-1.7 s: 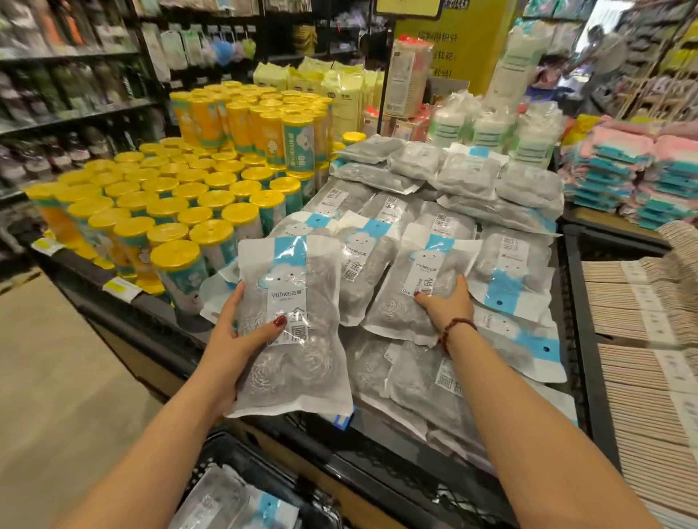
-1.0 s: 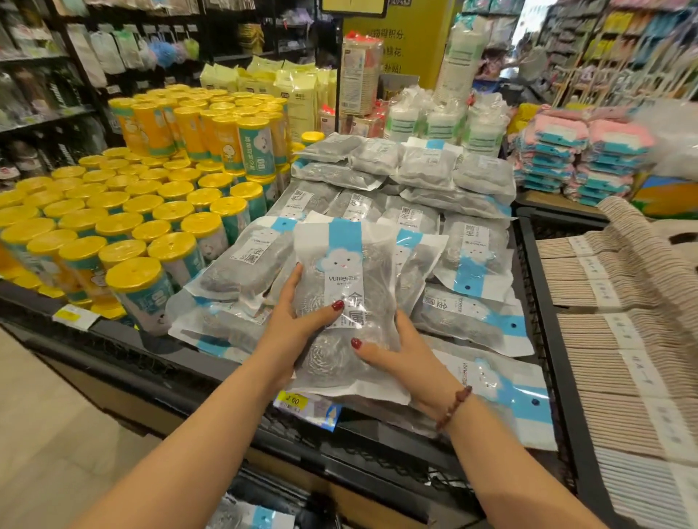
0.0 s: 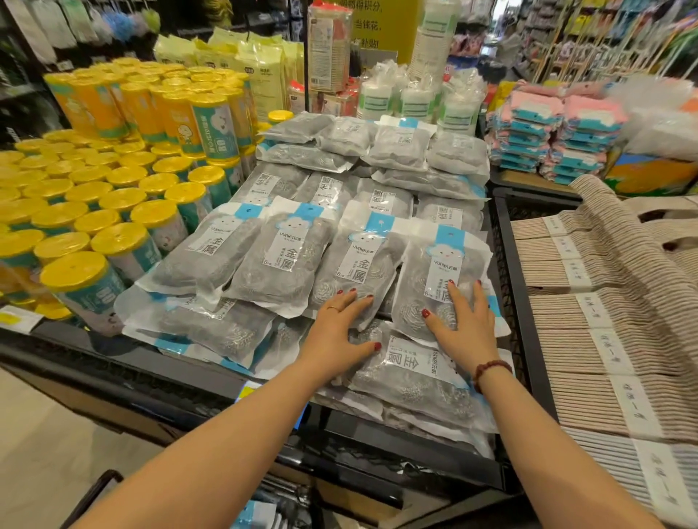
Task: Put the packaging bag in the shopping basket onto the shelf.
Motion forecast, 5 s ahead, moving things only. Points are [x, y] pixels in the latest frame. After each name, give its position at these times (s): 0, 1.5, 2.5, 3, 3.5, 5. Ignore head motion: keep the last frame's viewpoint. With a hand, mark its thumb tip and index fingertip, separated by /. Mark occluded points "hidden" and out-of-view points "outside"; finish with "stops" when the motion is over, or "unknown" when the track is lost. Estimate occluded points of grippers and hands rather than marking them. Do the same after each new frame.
steel scourer packet: [442, 281] hidden hidden hidden [451, 261] [451, 261]
steel scourer packet: [253, 517] [253, 517] outside outside outside [220, 242]
steel scourer packet: outside outside outside outside outside [36, 367]
left hand: [377, 341]/[371, 294] outside outside outside outside [27, 354]/[34, 338]
right hand: [425, 312]/[449, 282] outside outside outside outside [237, 263]/[236, 265]

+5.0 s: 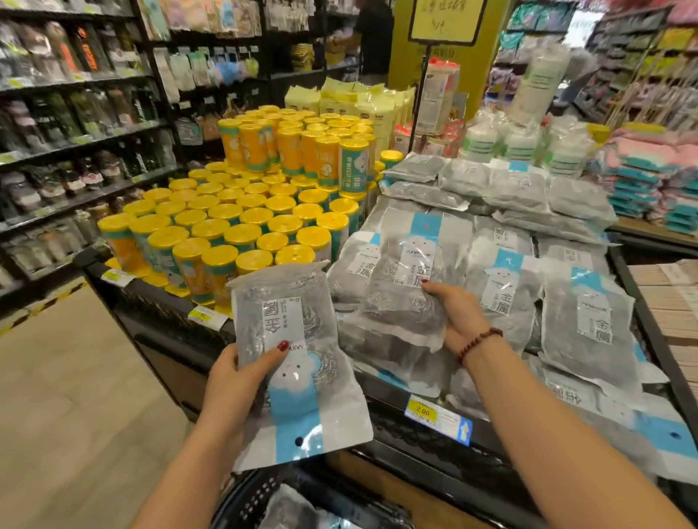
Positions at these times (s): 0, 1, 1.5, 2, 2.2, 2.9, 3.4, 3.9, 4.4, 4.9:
steel scourer packet: [412, 270] [395, 210] stops
steel scourer packet: [292, 360] [352, 296] [368, 287] [429, 298] [442, 285] [456, 215] stops
left hand: [287, 348]/[275, 336] [348, 289]/[328, 287] [370, 271]/[352, 267] [437, 281]/[430, 274] [444, 244]/[434, 232] [410, 271]/[381, 260] [406, 275]/[380, 259] [368, 278]/[360, 272] [263, 382]/[261, 365] [230, 517]/[225, 489]
right hand: [417, 289]/[416, 291] [394, 221]/[408, 225] [396, 202]/[407, 192] [450, 271]/[442, 268] [468, 269]/[467, 265] [460, 225]/[465, 233] [438, 238]/[441, 221] [428, 244]/[429, 229] [332, 382]/[340, 363] outside/[314, 500]

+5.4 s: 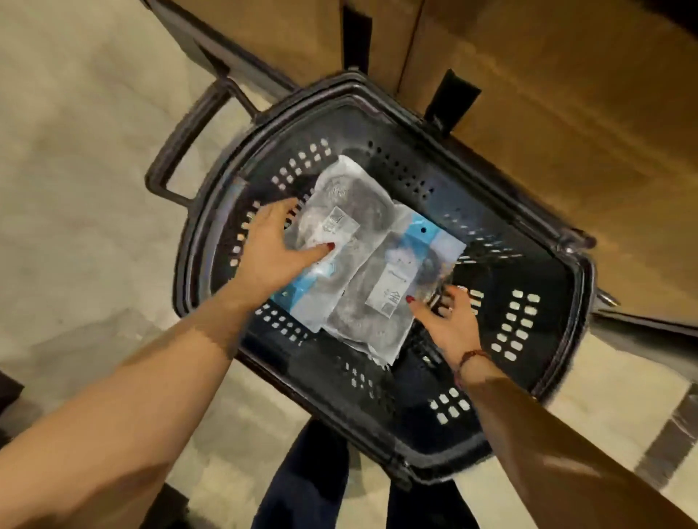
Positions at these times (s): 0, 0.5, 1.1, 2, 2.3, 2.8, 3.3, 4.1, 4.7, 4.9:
steel scourer packet: [395, 284] [395, 281] [438, 296] hidden hidden hidden hidden hidden hidden hidden
steel scourer packet: [330, 240] [332, 242] [318, 265] hidden hidden hidden hidden hidden hidden hidden
left hand: [330, 248]/[294, 205] [341, 246]/[303, 220] [324, 262]/[285, 230] unknown
right hand: [411, 306]/[429, 293] [388, 279]/[411, 292] [430, 321]/[439, 298] unknown

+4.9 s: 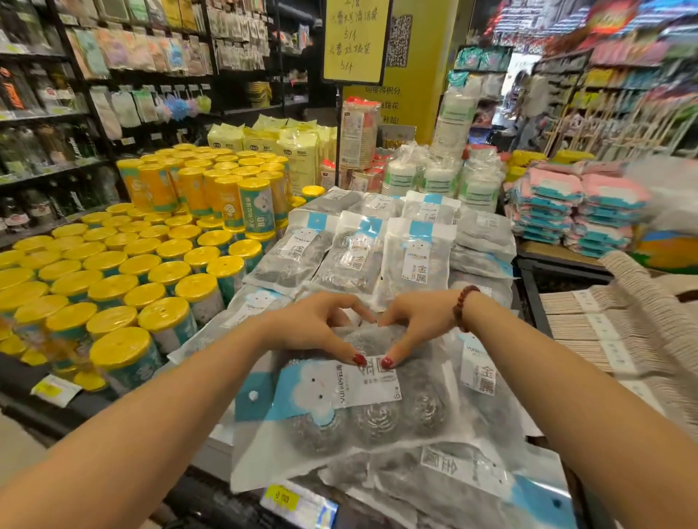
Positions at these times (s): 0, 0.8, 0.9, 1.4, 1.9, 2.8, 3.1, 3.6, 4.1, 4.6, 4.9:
steel scourer packet: [349, 398] [489, 276] [487, 274] [487, 270] [486, 279] stops
left hand: [362, 362]/[374, 323] [342, 358]/[327, 323] [344, 360]/[328, 325] [345, 359]/[328, 328] [298, 357]/[295, 340] outside outside outside outside outside outside
right hand: [379, 361]/[386, 351] [498, 292]/[501, 303] [488, 288]/[499, 295] [449, 301]/[466, 279] [390, 306]/[399, 287] outside outside outside outside outside outside

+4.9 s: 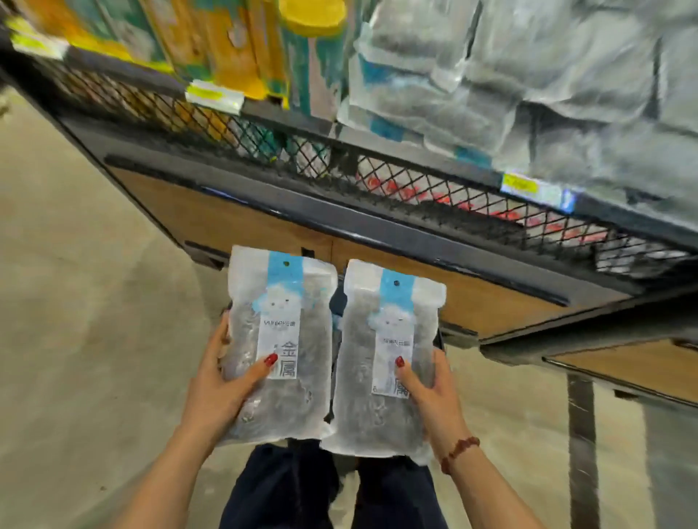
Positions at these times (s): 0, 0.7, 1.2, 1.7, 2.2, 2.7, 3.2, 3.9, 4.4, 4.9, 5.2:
steel scourer packet: [278, 344] [341, 264] [428, 31] outside [441, 3] [435, 1] outside outside stops
steel scourer packet: [387, 358] [500, 299] [624, 118] [633, 47] [599, 29] [538, 6] [535, 10] [544, 10] stops
left hand: [273, 359]/[233, 311] [354, 291]/[291, 192] [450, 20]/outside outside outside outside outside outside [307, 257]/[303, 240] [316, 343]/[295, 324] [315, 353]/[293, 335]
right hand: [392, 360]/[408, 337] [526, 298]/[597, 240] [665, 93]/outside [674, 9]/outside outside outside outside [517, 21]/outside [393, 266]/[401, 244] [363, 350]/[376, 328] [356, 369]/[371, 362]

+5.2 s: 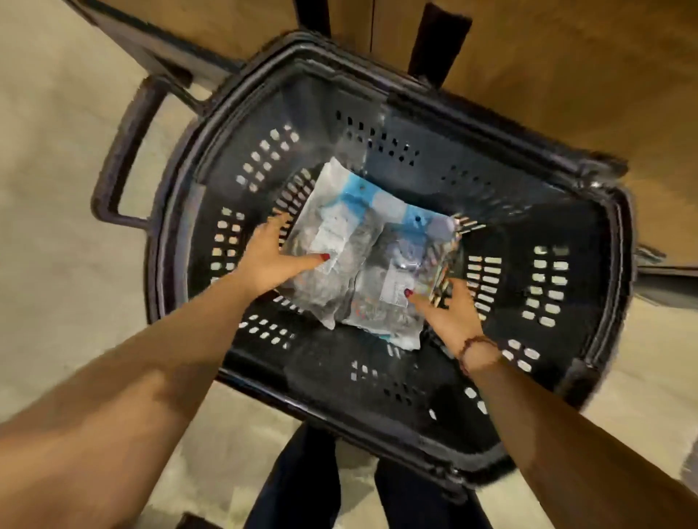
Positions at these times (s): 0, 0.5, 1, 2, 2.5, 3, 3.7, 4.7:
steel scourer packet: [400, 278] [403, 273] [423, 279] hidden hidden hidden hidden hidden
left hand: [324, 258]/[288, 215] [330, 258]/[310, 245] [331, 252]/[308, 232] unknown
right hand: [400, 297]/[430, 284] [393, 274]/[418, 283] [419, 288]/[433, 271] unknown

